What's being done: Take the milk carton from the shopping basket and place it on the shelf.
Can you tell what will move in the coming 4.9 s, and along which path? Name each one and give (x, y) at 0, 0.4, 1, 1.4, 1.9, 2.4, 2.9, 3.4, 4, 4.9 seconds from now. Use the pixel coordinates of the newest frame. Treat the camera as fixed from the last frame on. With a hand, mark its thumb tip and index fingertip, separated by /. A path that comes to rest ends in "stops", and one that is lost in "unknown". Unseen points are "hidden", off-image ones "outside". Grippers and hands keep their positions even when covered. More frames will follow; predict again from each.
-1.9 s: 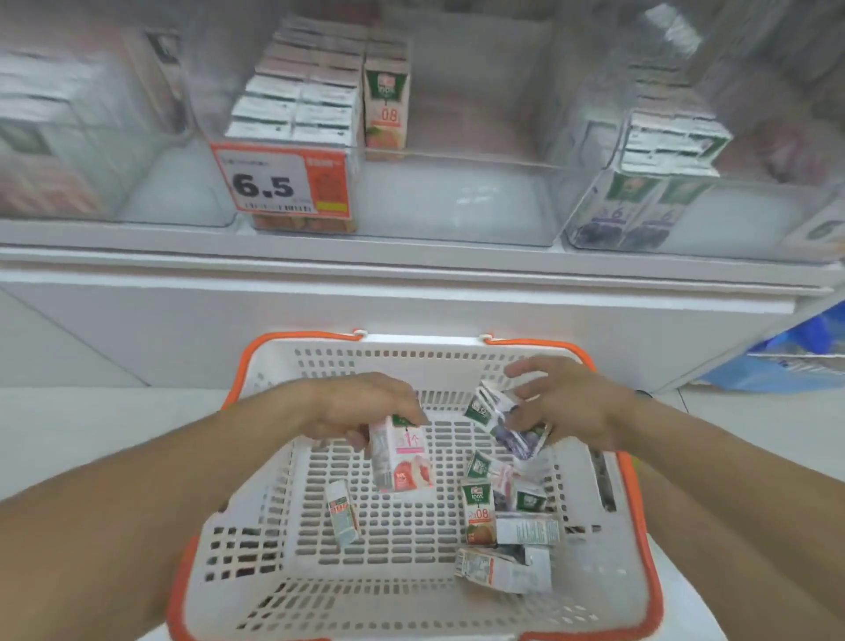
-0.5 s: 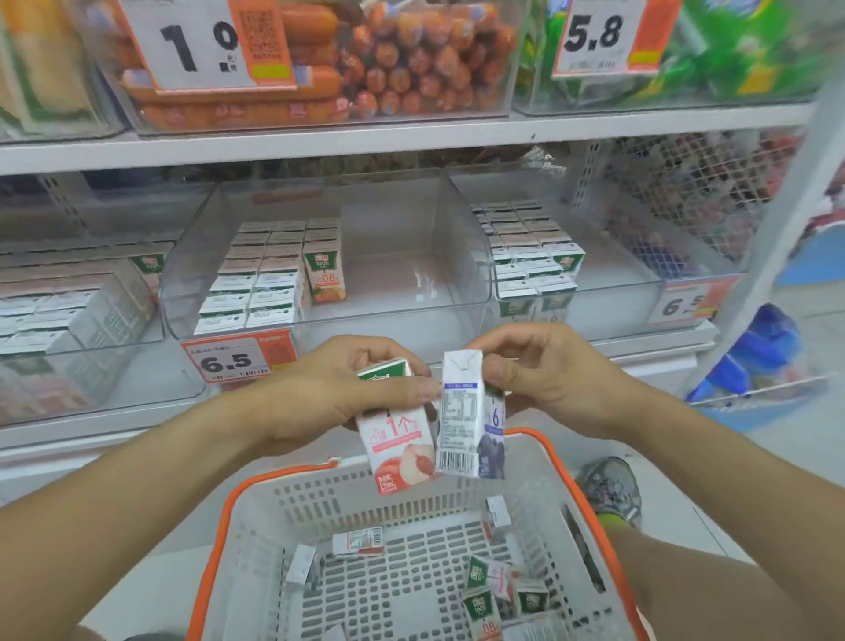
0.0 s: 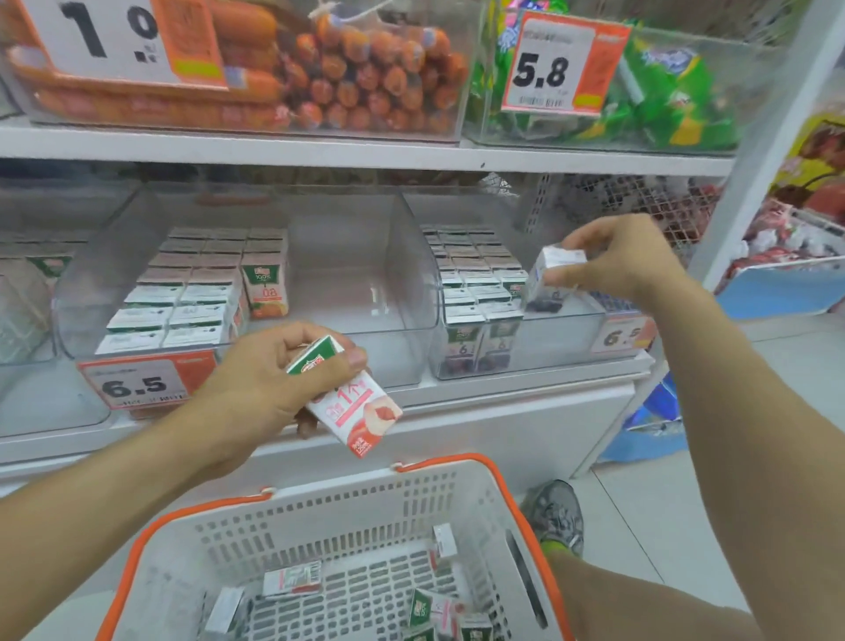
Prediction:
pink peach drink carton: (346, 397) (348, 402) (326, 413) (264, 370) outside (46, 279) (52, 293) stops
purple grape drink carton: (552, 279) (525, 303) (517, 302) stops
purple grape drink carton: (227, 613) (227, 613) (227, 613) (227, 613) (227, 613) (227, 613) (227, 613) (229, 612) (232, 610) (168, 450)
pink peach drink carton: (292, 579) (292, 579) (292, 579) (292, 579) (292, 579) (292, 579) (292, 579) (292, 579) (288, 581) (279, 476)
left hand: (363, 360)/(360, 364) (364, 366)/(360, 361) (347, 392)/(339, 340) (269, 372)/(257, 312) outside (42, 279)/(36, 242) outside (250, 569)/(251, 549) (229, 611)/(226, 578) (110, 444)/(106, 439)
right hand: (545, 276)/(566, 258) (519, 304)/(526, 280) (339, 428)/(331, 348) (267, 389)/(265, 327) (140, 397)/(141, 317) (173, 380)/(149, 334) (193, 385)/(152, 338) (309, 510)/(293, 496) (295, 609)/(295, 562) (242, 463)/(269, 499)

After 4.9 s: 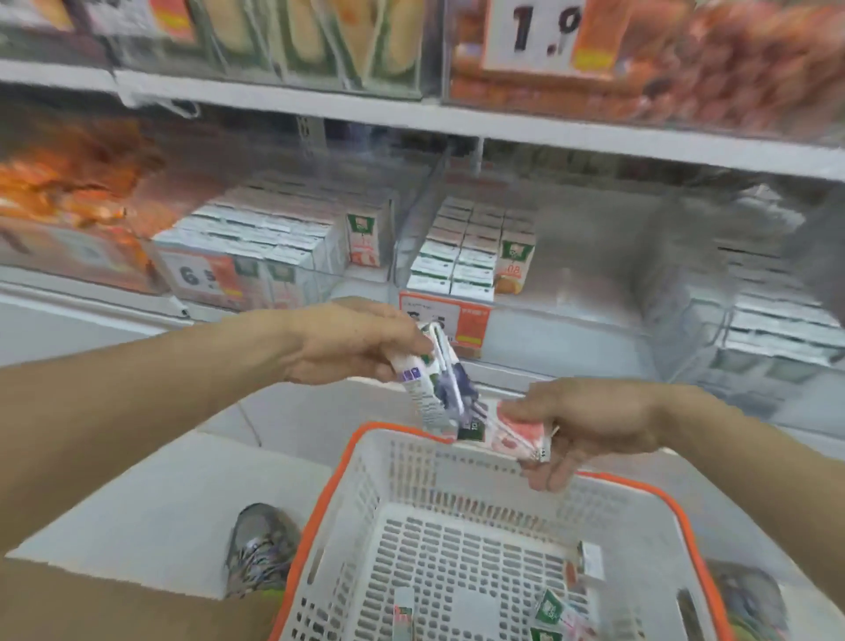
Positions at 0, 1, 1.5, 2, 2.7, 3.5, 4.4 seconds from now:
purple grape drink carton: (437, 377) (434, 366) (415, 357) (306, 317) (252, 300) (406, 302) outside
pink peach drink carton: (506, 431) (515, 351) (487, 357) (354, 322) (355, 227) (309, 220) hidden
left hand: (429, 358)/(428, 354) (506, 342)/(494, 336) (480, 337)/(476, 322) (349, 303)/(345, 268) (267, 266)/(241, 254) (423, 333)/(403, 220) (755, 358)/(748, 287)
right hand: (501, 408)/(509, 447) (481, 387)/(524, 339) (495, 384)/(507, 320) (373, 310)/(392, 287) (361, 223)/(374, 204) (392, 275)/(412, 275) outside

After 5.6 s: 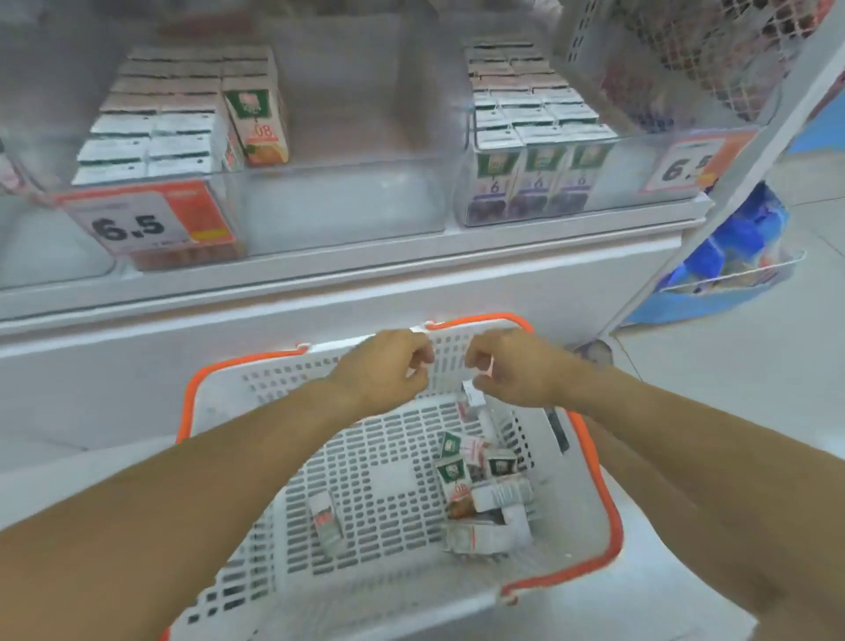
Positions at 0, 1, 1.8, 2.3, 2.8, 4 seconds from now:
orange drink carton: (477, 538) (450, 506) (403, 505) (389, 462) (270, 332) outside
pink peach drink carton: (502, 494) (485, 487) (469, 500) (451, 434) (368, 319) outside
left hand: (423, 365)/(429, 360) (473, 511)/(458, 527) (413, 491)/(413, 519) (400, 446)/(405, 461) (346, 367)/(360, 332) outside
right hand: (475, 374)/(470, 361) (489, 495)/(487, 475) (472, 491)/(477, 481) (453, 424)/(466, 432) (381, 310)/(381, 311) outside

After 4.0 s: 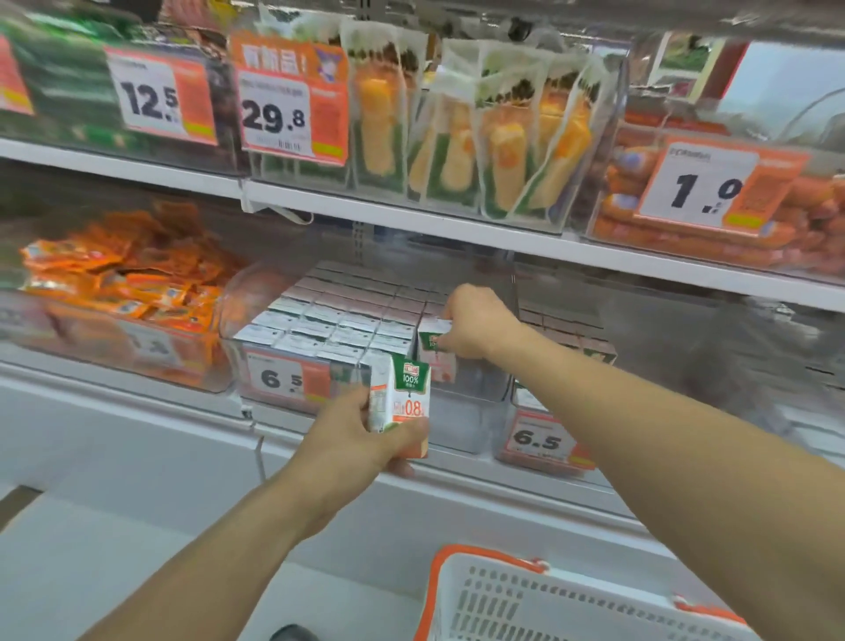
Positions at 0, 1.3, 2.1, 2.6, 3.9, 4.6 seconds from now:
orange drink carton: (400, 406) (622, 374) (597, 382) stops
orange drink carton: outside outside outside outside outside (750, 474)
left hand: (423, 425)/(414, 409) (579, 432)/(537, 331) (711, 604)/(712, 584) outside outside (829, 447)/(760, 436)
right hand: (448, 339)/(456, 333) (631, 378)/(632, 352) outside outside outside outside

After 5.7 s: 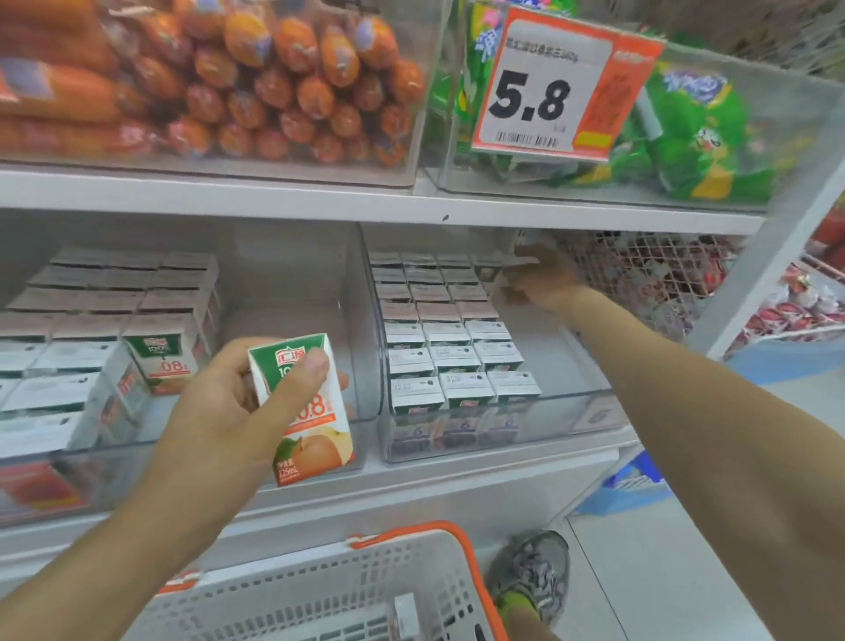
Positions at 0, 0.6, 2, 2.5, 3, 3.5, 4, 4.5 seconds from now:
orange drink carton: (301, 408) (185, 559) (140, 388) stops
purple grape drink carton: (506, 274) (483, 272) stops
orange drink carton: outside outside outside outside outside (309, 629) outside (129, 614)
left hand: (317, 362)/(317, 350) (166, 444)/(243, 469) outside outside outside outside/(221, 631) outside/(49, 598) (63, 590)/(161, 572)
right hand: (515, 283)/(511, 256) (167, 592)/(211, 461) (250, 552)/(244, 543) outside outside (334, 634)/(317, 578) outside/(211, 531) (144, 594)/(150, 529)

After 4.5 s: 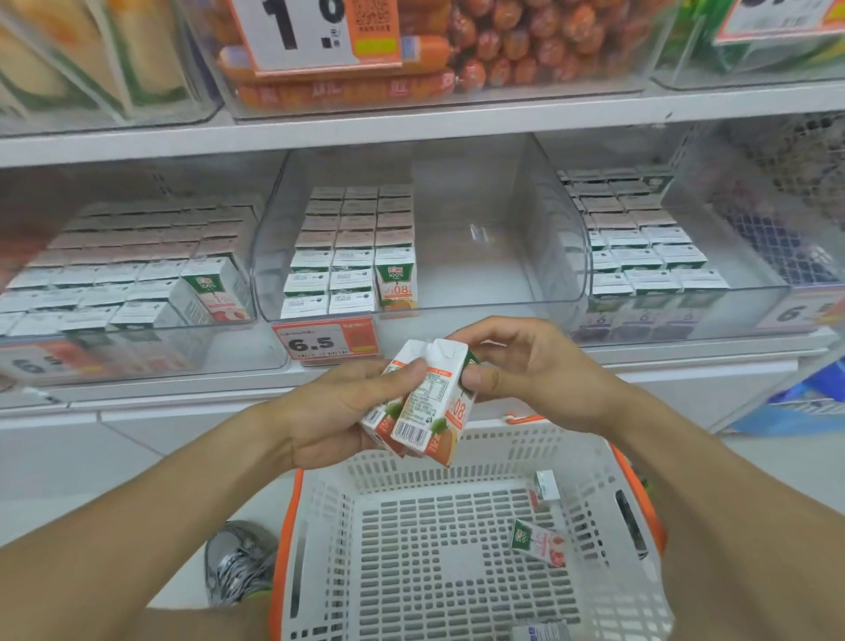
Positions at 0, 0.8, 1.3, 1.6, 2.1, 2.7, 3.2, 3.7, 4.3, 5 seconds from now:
orange drink carton: (393, 397) (430, 392) (426, 353) (409, 224) (380, 265) (393, 277) stops
orange drink carton: (437, 402) (468, 418) (442, 387) (405, 269) (385, 302) (395, 322) stops
pink peach drink carton: (539, 542) (539, 542) (539, 542) (539, 542) (539, 542) (539, 542) (539, 542) (539, 542) (501, 532) (362, 452)
pink peach drink carton: (544, 489) (544, 489) (544, 489) (544, 489) (544, 489) (544, 489) (544, 489) (535, 489) (539, 484) (475, 446)
left hand: (427, 369)/(446, 384) (458, 444)/(454, 393) (429, 422)/(436, 342) (358, 337)/(337, 263) (365, 346)/(354, 296) (363, 353)/(354, 309) (462, 450)/(465, 443) (503, 564)/(503, 525) (500, 548)/(487, 540) (352, 490)/(360, 440)
right hand: (463, 380)/(446, 353) (483, 433)/(460, 374) (452, 420)/(443, 346) (408, 291)/(423, 219) (387, 311)/(377, 261) (404, 293)/(411, 274) (533, 461)/(525, 457) (552, 520)/(522, 471) (566, 498)/(533, 470) (489, 439)/(492, 423)

